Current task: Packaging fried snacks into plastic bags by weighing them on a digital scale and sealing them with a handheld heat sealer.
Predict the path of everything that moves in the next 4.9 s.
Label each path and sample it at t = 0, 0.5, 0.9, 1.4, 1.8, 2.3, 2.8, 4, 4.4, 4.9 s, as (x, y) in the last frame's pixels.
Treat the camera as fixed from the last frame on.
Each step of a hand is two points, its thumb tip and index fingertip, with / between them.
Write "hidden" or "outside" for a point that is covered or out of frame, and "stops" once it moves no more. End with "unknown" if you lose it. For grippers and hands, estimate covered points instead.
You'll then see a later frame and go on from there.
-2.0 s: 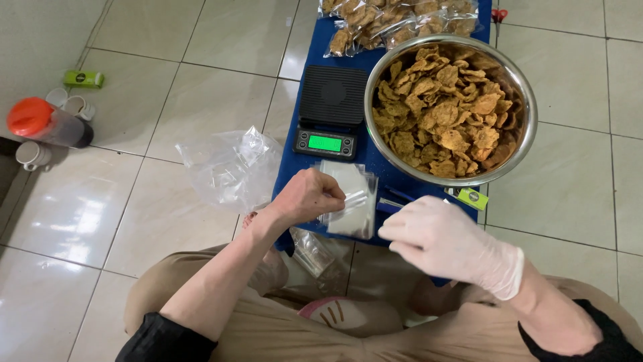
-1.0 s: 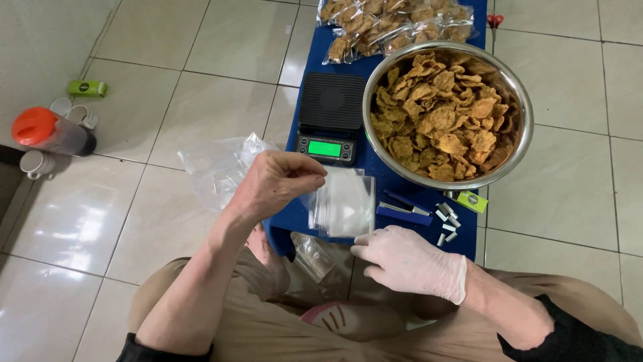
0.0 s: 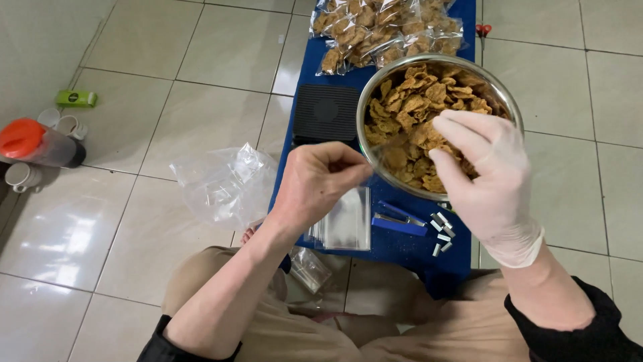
small clear plastic bag: (390, 159) (414, 148) (422, 158) (418, 165) (386, 140) (367, 131) (372, 137) (385, 152) (392, 150) (398, 152)
left hand: (374, 168)/(371, 172) (417, 144)/(415, 154) (420, 144)/(415, 151) (421, 150)/(414, 160) (384, 122)/(378, 136) (362, 113)/(359, 129) (367, 129)/(363, 141) (377, 133)/(370, 141) (382, 131)/(377, 142) (388, 143)/(384, 151)
right hand: (440, 139)/(436, 122) (411, 161)/(415, 143) (433, 151)/(429, 149) (419, 163)/(418, 150) (475, 131)/(462, 123) (442, 160)/(444, 158) (438, 127)/(445, 133) (397, 143)/(405, 118) (407, 145)/(412, 126) (411, 145)/(407, 119)

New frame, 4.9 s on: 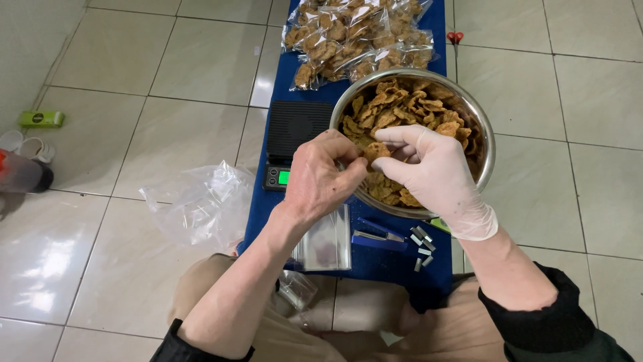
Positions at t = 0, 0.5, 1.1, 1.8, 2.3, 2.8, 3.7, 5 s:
small clear plastic bag: (371, 170) (373, 168) (371, 180) (365, 185) (360, 181) (375, 179) (348, 147) (375, 171)
small bunch of fried chips: (377, 153) (376, 153) (371, 168) (363, 179) (358, 179) (376, 187) (349, 149) (367, 176)
left hand: (360, 162)/(356, 169) (372, 166)/(363, 136) (384, 164)/(377, 145) (386, 199)/(386, 169) (371, 180)/(372, 163) (381, 214)/(391, 163) (354, 171)/(349, 140) (356, 190)/(373, 165)
right hand: (383, 162)/(378, 136) (386, 163)/(383, 137) (390, 167)/(376, 151) (380, 166)/(369, 129) (386, 174)/(376, 162) (388, 165)/(385, 163) (405, 142)/(400, 139) (399, 148)/(408, 144)

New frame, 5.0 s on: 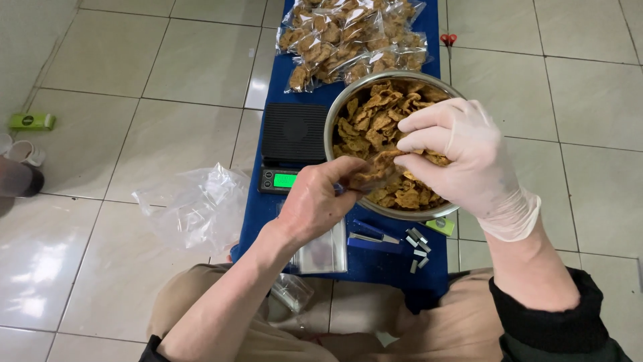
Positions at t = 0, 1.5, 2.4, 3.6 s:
small clear plastic bag: (370, 174) (334, 144) (361, 166) (373, 174)
small bunch of fried chips: (362, 179) (331, 144) (356, 173) (367, 184)
fried chip: (388, 158) (333, 139) (360, 163) hidden
fried chip: hidden hidden (399, 131) (380, 171)
left hand: (351, 193)/(368, 168) (346, 161)/(340, 147) (362, 191)/(365, 171) (374, 201)/(380, 185)
right hand: (393, 151)/(402, 148) (374, 176)/(373, 169) (413, 129)/(417, 128) (386, 171)/(376, 155)

